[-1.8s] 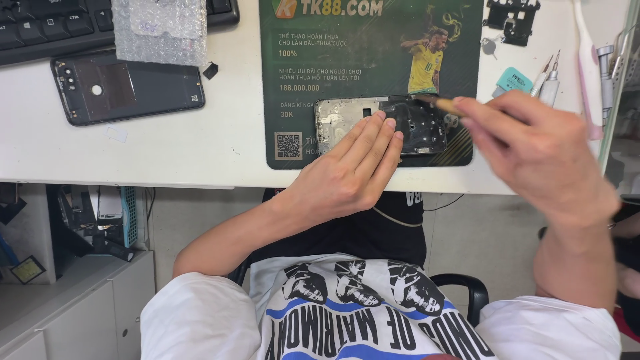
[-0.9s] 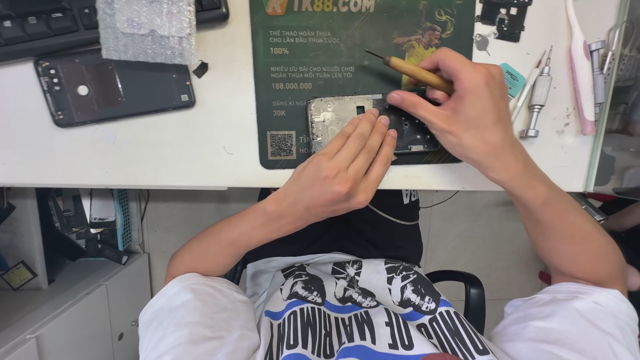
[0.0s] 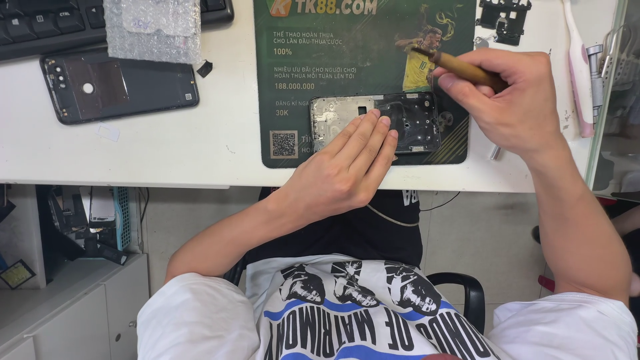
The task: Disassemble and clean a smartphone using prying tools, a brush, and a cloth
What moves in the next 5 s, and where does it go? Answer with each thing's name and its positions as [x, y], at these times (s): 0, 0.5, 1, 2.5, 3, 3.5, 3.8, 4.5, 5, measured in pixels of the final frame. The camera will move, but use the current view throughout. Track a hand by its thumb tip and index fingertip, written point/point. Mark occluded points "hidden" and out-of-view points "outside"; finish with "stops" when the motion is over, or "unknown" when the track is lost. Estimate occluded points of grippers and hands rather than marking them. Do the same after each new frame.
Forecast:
black and silver phone mid-frame: [375, 124] [375, 125] [380, 134] hidden [279, 131] [355, 133] [353, 125] [357, 123] [369, 148]
wooden-handled scraper blade: [465, 69] [414, 74] [380, 75] hidden [449, 134] [450, 138] [495, 124] [504, 72] [512, 29]
left hand: [378, 153]/[394, 134] [378, 154]/[392, 135] [388, 168]/[398, 143] unknown
right hand: [439, 76]/[440, 76] [401, 85]/[403, 85] [367, 86]/[369, 90] [287, 216]/[260, 214] [420, 136]/[435, 121] [426, 129]/[432, 121] [457, 113]/[467, 111] unknown

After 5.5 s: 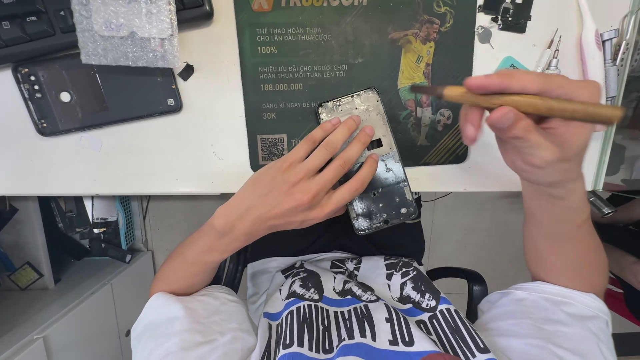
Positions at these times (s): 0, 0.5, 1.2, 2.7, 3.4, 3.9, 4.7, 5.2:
black and silver phone mid-frame: [369, 160] [388, 158] [402, 140] [376, 149] [376, 147] [374, 150] [365, 128] [257, 104]
wooden-handled scraper blade: [520, 103] [495, 141] [499, 128] [506, 150] [475, 151] [475, 149] [476, 104] [475, 110]
pink and white toothbrush: [591, 50] [591, 50] [591, 50] [591, 50] [591, 50] [591, 50] [591, 50] [523, 118]
left hand: [350, 180]/[369, 158] [375, 179]/[386, 156] [402, 172]/[394, 143] [384, 182]/[353, 138] [359, 166]/[356, 160] [359, 183]/[363, 174] [294, 134]/[300, 124] [197, 104]/[357, 62]
right hand: [492, 119]/[471, 84] [470, 135]/[481, 122] [489, 135]/[491, 114] [491, 151]/[498, 132] [465, 148]/[462, 136] [476, 147]/[477, 131] [476, 111]/[475, 99] unknown

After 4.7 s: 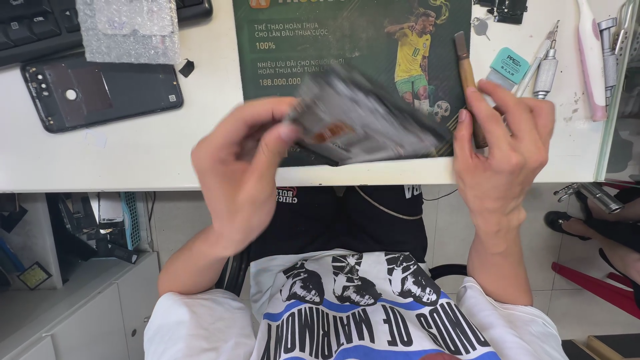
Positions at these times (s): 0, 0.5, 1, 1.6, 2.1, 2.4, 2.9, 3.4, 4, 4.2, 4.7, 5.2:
black and silver phone mid-frame: [362, 118] [256, 96] [296, 92] [291, 89] [284, 83] [284, 88] [295, 99] [304, 106] [304, 116] [302, 110] [289, 109] [299, 112]
pink and white toothbrush: [590, 52] [522, 115] [470, 163] [369, 201] [375, 195] [389, 186] [404, 178] [419, 118] [383, 202] [417, 172] [411, 166] [374, 203]
left hand: [293, 125]/[298, 115] [198, 94]/[354, 54] [232, 60]/[328, 26] [231, 61]/[335, 46] [224, 61]/[320, 34] [219, 60]/[324, 39] [225, 66]/[334, 46] [250, 75]/[356, 82] [237, 91]/[371, 107] [238, 87]/[365, 102] [228, 86]/[351, 94] [239, 81]/[356, 94]

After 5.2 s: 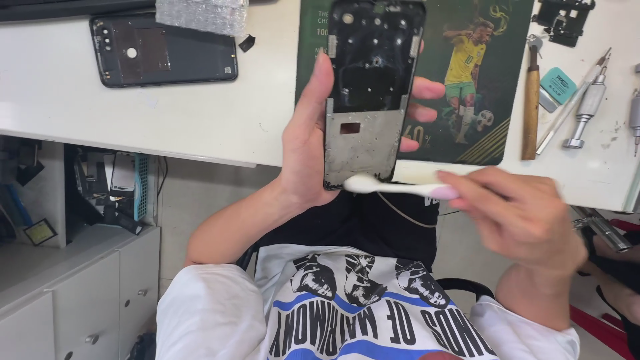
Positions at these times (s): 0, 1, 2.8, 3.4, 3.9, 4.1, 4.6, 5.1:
black and silver phone mid-frame: [370, 95] [325, 85] [101, 100] [125, 97] [166, 94] [172, 101] [184, 109] [203, 106]
pink and white toothbrush: [435, 191] [475, 165] hidden [604, 106] stops
white desk drawer: hidden hidden hidden hidden [413, 201] [404, 238] stops
left hand: [322, 56]/[427, 86] [273, 46]/[364, 35] outside/[149, 31] outside/[156, 27] [58, 87]/[191, 39] [67, 90]/[172, 34] [83, 90]/[213, 46] [105, 84]/[234, 49]
right hand: [458, 194]/[445, 175] [496, 166]/[482, 153] unknown

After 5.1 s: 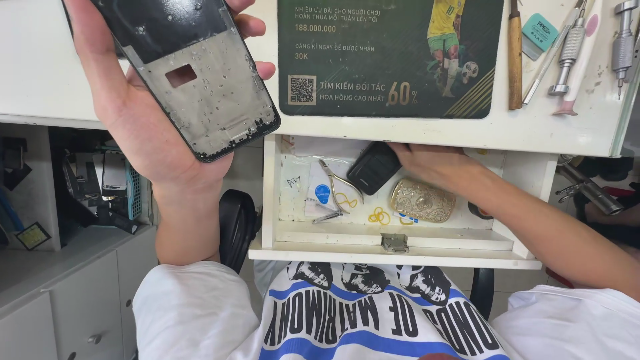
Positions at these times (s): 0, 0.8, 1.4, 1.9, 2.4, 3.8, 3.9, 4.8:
black and silver phone mid-frame: [184, 50] [198, 42] [269, 57] [338, 66] [347, 75] outside outside outside
white cleaning cloth: hidden hidden hidden [465, 175] [453, 183] hidden hidden [427, 51]
left hand: [76, 15]/outside [91, 4]/outside [192, 7]/[308, 12] [285, 25]/[384, 22] [299, 34]/[396, 31] outside outside outside
right hand: [414, 136]/[384, 123] [415, 202]/[411, 200] [437, 153]/[442, 160] [494, 189]/[496, 193] [466, 212]/[471, 214] unknown

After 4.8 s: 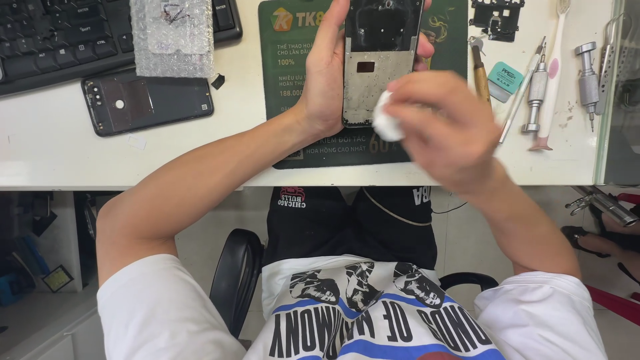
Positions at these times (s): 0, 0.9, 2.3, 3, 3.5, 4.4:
black and silver phone mid-frame: [380, 52] [370, 59] [369, 50] [372, 64] [374, 77] [377, 62]
white cleaning cloth: [387, 117] [352, 74] [361, 123] [343, 79] [352, 66] [388, 84]
left hand: outside/[428, 9] [343, 5]/[374, 21] [327, 3]/[372, 6] [336, 9]/[378, 10] [345, 13]/[403, 20] [335, 15]/[384, 10]
right hand: [388, 104]/[390, 104] [360, 63]/[356, 62] [368, 114]/[355, 118] [354, 65]/[350, 70] [367, 52]/[358, 54] [396, 91]/[393, 79]

